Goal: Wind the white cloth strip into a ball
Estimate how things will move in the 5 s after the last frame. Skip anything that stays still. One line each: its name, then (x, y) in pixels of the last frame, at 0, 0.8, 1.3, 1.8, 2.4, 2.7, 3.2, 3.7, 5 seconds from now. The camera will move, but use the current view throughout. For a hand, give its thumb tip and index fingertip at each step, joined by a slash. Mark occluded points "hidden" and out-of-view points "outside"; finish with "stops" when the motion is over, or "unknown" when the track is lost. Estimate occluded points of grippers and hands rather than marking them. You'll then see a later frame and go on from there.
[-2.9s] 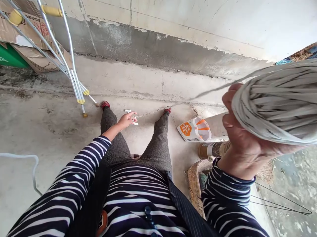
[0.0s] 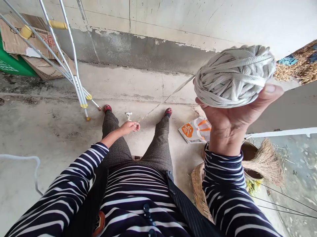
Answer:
ball of white cloth strip: (234, 76) (190, 101) (171, 111) (157, 133) (152, 131) (149, 133) (155, 125) (157, 127) (266, 97)
left hand: (140, 126)/(139, 129) (152, 136)/(163, 139) (140, 117)/(142, 112) (155, 123)/(156, 120) (141, 111)/(140, 116) (142, 118)/(140, 122) (150, 120)/(150, 118) (147, 122)/(150, 123) (134, 115)/(131, 119)

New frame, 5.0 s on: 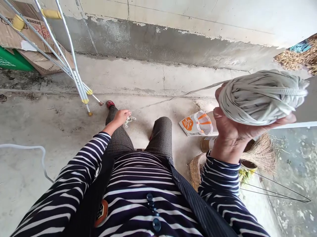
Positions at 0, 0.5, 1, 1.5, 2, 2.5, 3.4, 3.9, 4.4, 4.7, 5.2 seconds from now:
ball of white cloth strip: (262, 97) (213, 111) (171, 118) (169, 119) (164, 122) (158, 124) (156, 123) (158, 124) (161, 119) (164, 114) (174, 112)
left hand: (135, 112)/(132, 116) (136, 97)/(140, 96) (168, 113)/(169, 108) (147, 102)/(143, 109) (143, 95)/(139, 106) (155, 115)/(147, 122) (150, 120)/(150, 122) (151, 127)/(151, 131) (153, 123)/(153, 128) (145, 118)/(145, 123) (144, 97)/(148, 100)
right hand: (267, 105)/(242, 92) (232, 116)/(222, 85) (181, 121)/(168, 98) (175, 123)/(167, 109) (165, 129)/(163, 114) (164, 131)/(156, 110) (164, 130)/(158, 109) (157, 132)/(158, 114) (161, 127)/(164, 109) (168, 122)/(167, 102) (179, 127)/(178, 94)

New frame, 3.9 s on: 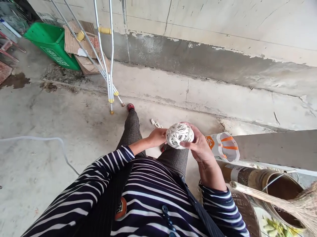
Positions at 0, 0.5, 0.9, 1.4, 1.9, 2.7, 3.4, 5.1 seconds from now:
ball of white cloth strip: (179, 136) (185, 132) (192, 128) (208, 129) (214, 134) (313, 131) (178, 127) (182, 136)
left hand: (170, 137)/(169, 140) (174, 133)/(173, 138) (166, 126)/(165, 131) (170, 106)/(173, 110) (162, 120)/(167, 120) (188, 73)/(194, 77) (175, 128)/(170, 127) (181, 131)/(182, 127)
right hand: (180, 144)/(182, 125) (185, 140)/(191, 123) (196, 137)/(197, 116) (214, 146)/(215, 111) (221, 152)/(219, 115) (301, 152)/outside (185, 135)/(190, 117) (188, 148)/(188, 126)

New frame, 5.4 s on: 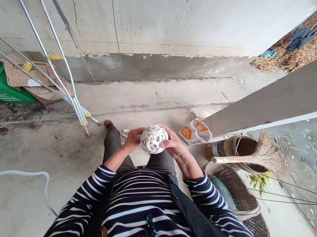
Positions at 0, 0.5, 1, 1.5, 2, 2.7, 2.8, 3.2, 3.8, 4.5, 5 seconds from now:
ball of white cloth strip: (154, 139) (169, 124) (175, 117) (171, 106) (153, 122) (148, 143) (150, 138) (174, 125) (286, 107) (301, 78) (277, 79)
left hand: (150, 135)/(151, 137) (150, 134)/(150, 141) (143, 131)/(142, 139) (144, 136)/(143, 144) (146, 132)/(142, 144) (145, 126)/(141, 133) (145, 126)/(142, 132) (140, 126)/(139, 129) (139, 120)/(140, 118) (136, 126)/(135, 128) (127, 123)/(127, 122)
right hand: (159, 145)/(155, 127) (174, 130)/(170, 114) (179, 119)/(175, 107) (167, 108)/(176, 96) (153, 130)/(153, 116) (154, 150)/(146, 133) (157, 143)/(151, 128) (182, 129)/(174, 112) (300, 113)/(311, 98) outside (294, 94)/(299, 84)

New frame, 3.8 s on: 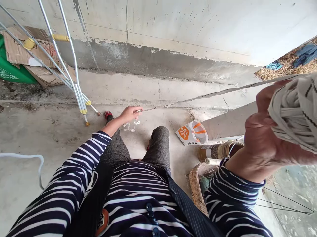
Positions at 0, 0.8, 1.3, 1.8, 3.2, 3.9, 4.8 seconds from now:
ball of white cloth strip: (297, 112) (313, 88) (293, 85) hidden (201, 90) (177, 99) (148, 134)
left hand: (143, 114)/(143, 112) (139, 119)/(137, 121) (129, 115)/(129, 114) (164, 105)/(163, 111) (157, 115)/(155, 120) (150, 132)/(146, 140) (146, 124)/(144, 130)
right hand: (312, 117)/outside outside (307, 100)/(314, 91) unknown

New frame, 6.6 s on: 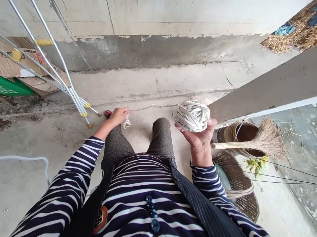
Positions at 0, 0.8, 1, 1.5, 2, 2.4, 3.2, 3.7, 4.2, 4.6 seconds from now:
ball of white cloth strip: (192, 116) (198, 113) (199, 114) (204, 116) (165, 121) (161, 120) (158, 120) (153, 132) (157, 125) (165, 119)
left hand: (132, 112)/(132, 113) outside unknown
right hand: (203, 115)/(190, 105) (212, 116)/(206, 99) (213, 117)/(207, 98) (216, 121)/(210, 101) (174, 123)/(166, 109) (170, 119)/(164, 112) (167, 120)/(159, 107) (162, 130)/(151, 120) (163, 125)/(157, 114) (171, 119)/(165, 109)

